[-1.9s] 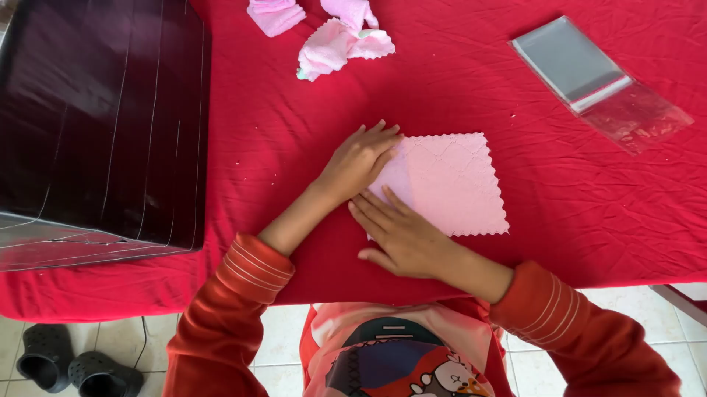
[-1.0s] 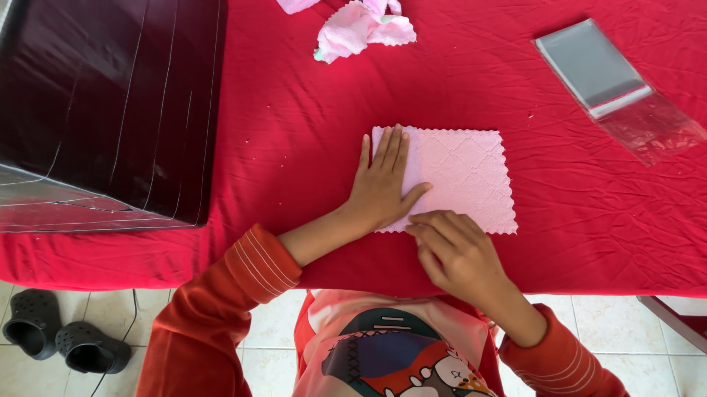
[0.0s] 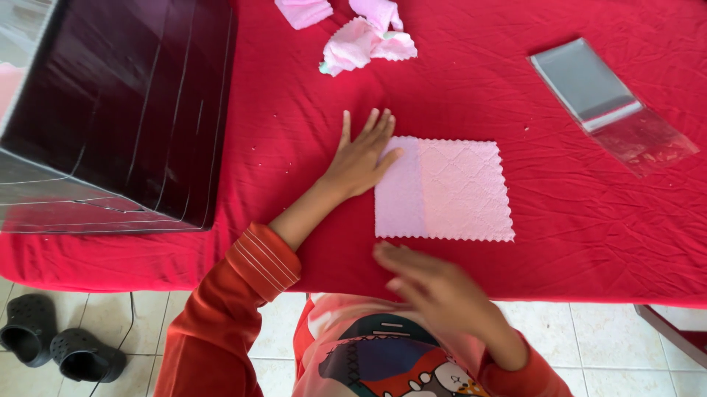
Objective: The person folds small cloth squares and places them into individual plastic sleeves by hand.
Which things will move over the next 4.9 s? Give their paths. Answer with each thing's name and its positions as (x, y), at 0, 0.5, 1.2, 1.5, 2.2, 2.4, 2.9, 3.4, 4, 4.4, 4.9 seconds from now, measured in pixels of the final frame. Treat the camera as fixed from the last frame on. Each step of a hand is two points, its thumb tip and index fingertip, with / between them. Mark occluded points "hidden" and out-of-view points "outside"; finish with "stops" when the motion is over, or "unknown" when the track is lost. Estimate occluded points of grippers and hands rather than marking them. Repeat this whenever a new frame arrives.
pink cloth square with scalloped edges: (442, 189) (440, 189) (419, 177) (412, 182) (408, 183) (407, 186) stops
left hand: (401, 150)/(393, 117) (352, 113)/(362, 108) (389, 125)/(402, 136) (399, 142)/(394, 127) (376, 147)/(376, 133) (384, 144)/(393, 127) (404, 174)/(396, 138) (399, 221)/(400, 177) (410, 186)/(401, 146) (410, 191)/(394, 146) (378, 242)/(395, 213)
right hand: (394, 283)/(376, 253) (505, 237)/(521, 237) (412, 212)/(412, 206) (390, 224)/(385, 221) (380, 236)/(377, 233) (429, 177)/(429, 165) (416, 175)/(426, 142) (422, 222)/(426, 183) (414, 176)/(412, 142) (430, 178)/(438, 144) (437, 253)/(431, 207)

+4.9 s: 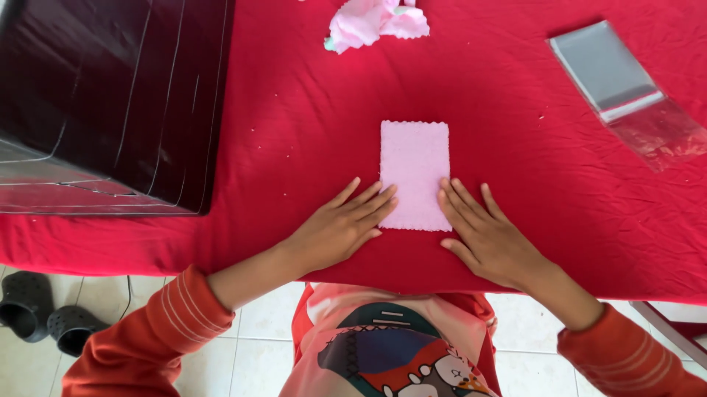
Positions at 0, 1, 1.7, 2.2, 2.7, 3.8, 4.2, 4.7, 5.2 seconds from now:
pink cloth square with scalloped edges: (414, 176) (409, 182) (409, 169) (407, 166) (406, 166) (403, 167) (409, 168) (414, 167) (433, 148)
left hand: (381, 231)/(399, 202) (386, 208)/(382, 214) (391, 157)/(385, 158) (388, 147)/(383, 141) (383, 143)/(374, 146) (409, 173)/(401, 133) (403, 175)/(405, 140) (409, 166)/(402, 123) (433, 144)/(431, 129)
right hand: (441, 243)/(436, 196) (435, 225)/(416, 210) (431, 152)/(423, 154) (434, 152)/(432, 145) (435, 148)/(434, 141) (390, 191)/(404, 140) (394, 194)/(423, 140) (437, 170)/(450, 114) (476, 131)/(450, 117)

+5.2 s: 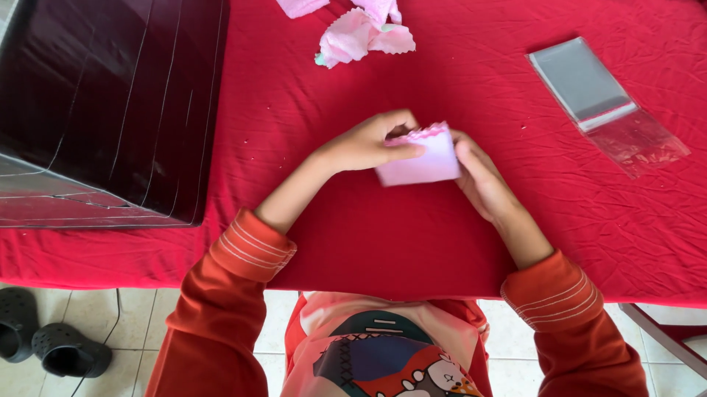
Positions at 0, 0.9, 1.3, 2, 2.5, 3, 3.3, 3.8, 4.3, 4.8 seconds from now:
pink cloth square with scalloped edges: (420, 158) (402, 158) (404, 157) (413, 154) (411, 153) (403, 157) stops
single clear plastic sleeve: hidden hidden hidden hidden hidden hidden hidden hidden (595, 127) (643, 154)
left hand: (419, 154)/(417, 140) (398, 137)/(396, 125) (405, 157)/(404, 128) (406, 160)/(401, 125) (430, 197)/(440, 155) (297, 79)/(312, 75) (297, 82)/(309, 81) (298, 82)/(310, 81) (301, 83)/(311, 82) (391, 116)/(398, 102)
right hand: (460, 141)/(435, 128) (422, 178)/(405, 141) (403, 176)/(405, 138) (435, 163)/(435, 128) (680, 186)/(668, 166) (620, 158)/(618, 113) (623, 141)/(605, 128) (599, 134)/(591, 124) (621, 160)/(619, 148) (703, 116)/(698, 131)

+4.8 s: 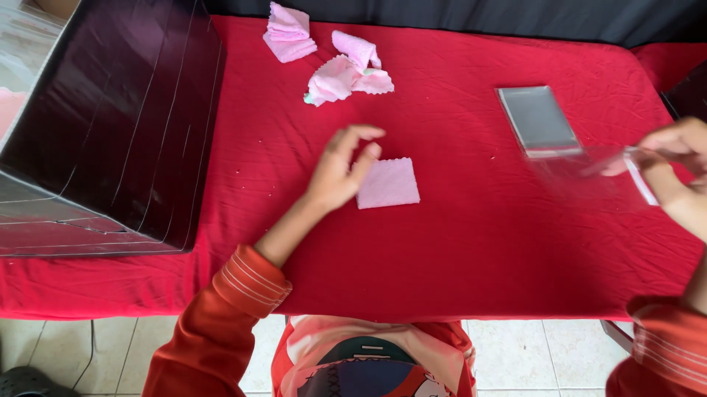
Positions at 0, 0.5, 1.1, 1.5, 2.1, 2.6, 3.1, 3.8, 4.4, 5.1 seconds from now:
pink cloth square with scalloped edges: (388, 183) (388, 183) (388, 183) (388, 183) (388, 183) (388, 183) (388, 183) (382, 193) (449, 152) (400, 167)
single clear plastic sleeve: (591, 179) (436, 228) (411, 163) (398, 156) (428, 184) (429, 176) (378, 144) (352, 140) (338, 124) (337, 130)
left hand: (374, 148)/(380, 135) (425, 220)/(438, 189) (401, 165)/(405, 158) (390, 147)/(398, 142) (412, 189)/(415, 186) (390, 161)/(365, 111) (367, 136)/(382, 125) (353, 124)/(360, 122) (333, 118)/(335, 110) (335, 116)/(343, 115)
right hand: (633, 147)/(631, 159) (467, 172)/(459, 180) (428, 196)/(409, 169) (410, 182)/(411, 179) (472, 140)/(426, 151) (446, 162)/(446, 130) (446, 98)/(417, 91) (376, 185)/(361, 156) (457, 150)/(458, 126) (409, 159)/(417, 145)

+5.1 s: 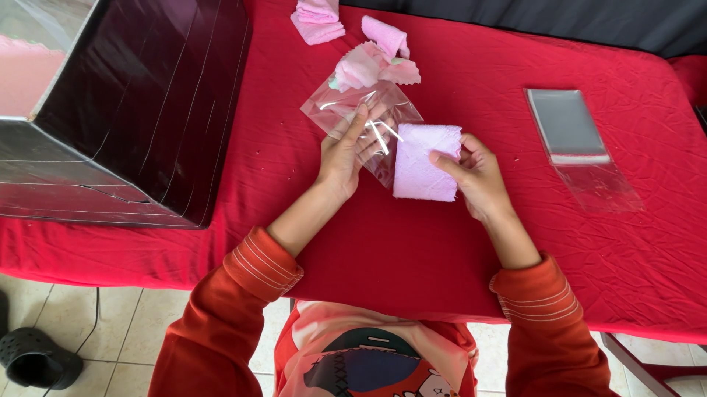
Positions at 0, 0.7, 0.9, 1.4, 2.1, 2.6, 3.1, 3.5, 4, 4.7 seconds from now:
pink cloth square with scalloped edges: (426, 162) (438, 150) (438, 150) (449, 141) (456, 136) (439, 176) (429, 194) (428, 193) (425, 189) (433, 166)
single clear plastic sleeve: (365, 119) (368, 111) (370, 111) (378, 115) (384, 105) (403, 124) (406, 142) (405, 143) (413, 143) (422, 137)
left hand: (365, 105)/(371, 105) (373, 109)/(380, 100) (372, 110)/(382, 103) (396, 136)/(403, 116) (421, 170)/(413, 127) (413, 175)/(414, 152) (406, 182)/(413, 159) (402, 182)/(411, 158) (402, 179)/(408, 146) (411, 174)/(403, 135)
right hand: (433, 155)/(443, 142) (441, 143)/(445, 132) (442, 142)/(450, 131) (454, 134)/(464, 127) (462, 132)/(475, 128) (455, 140)/(461, 127) (424, 171)/(423, 169) (428, 165)/(428, 167) (424, 166)/(430, 173) (445, 150)/(448, 133)

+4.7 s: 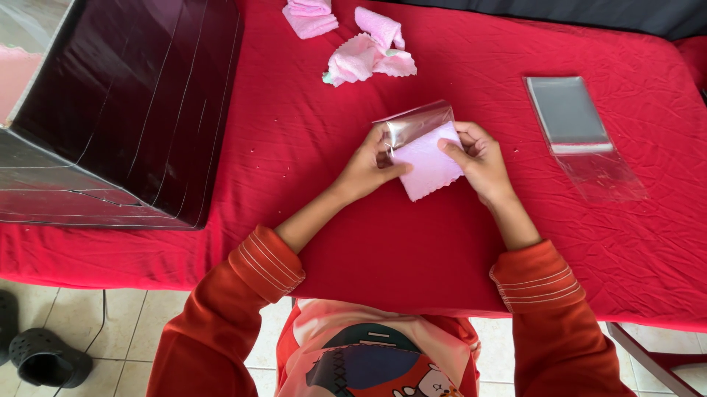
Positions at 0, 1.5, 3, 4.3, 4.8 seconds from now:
pink cloth square with scalloped edges: (429, 161) (399, 160) (394, 139) (410, 125) (398, 127)
single clear plastic sleeve: (419, 130) (376, 122) (385, 127) (411, 145) (400, 142)
left hand: (408, 169)/(399, 129) (376, 125)/(380, 97) (369, 106)/(394, 94) (421, 149)/(424, 140) (382, 112)/(409, 119)
right hand: (442, 143)/(445, 125) (403, 160)/(439, 123) (367, 207)/(372, 161) (360, 218)/(393, 136) (359, 215)/(385, 137)

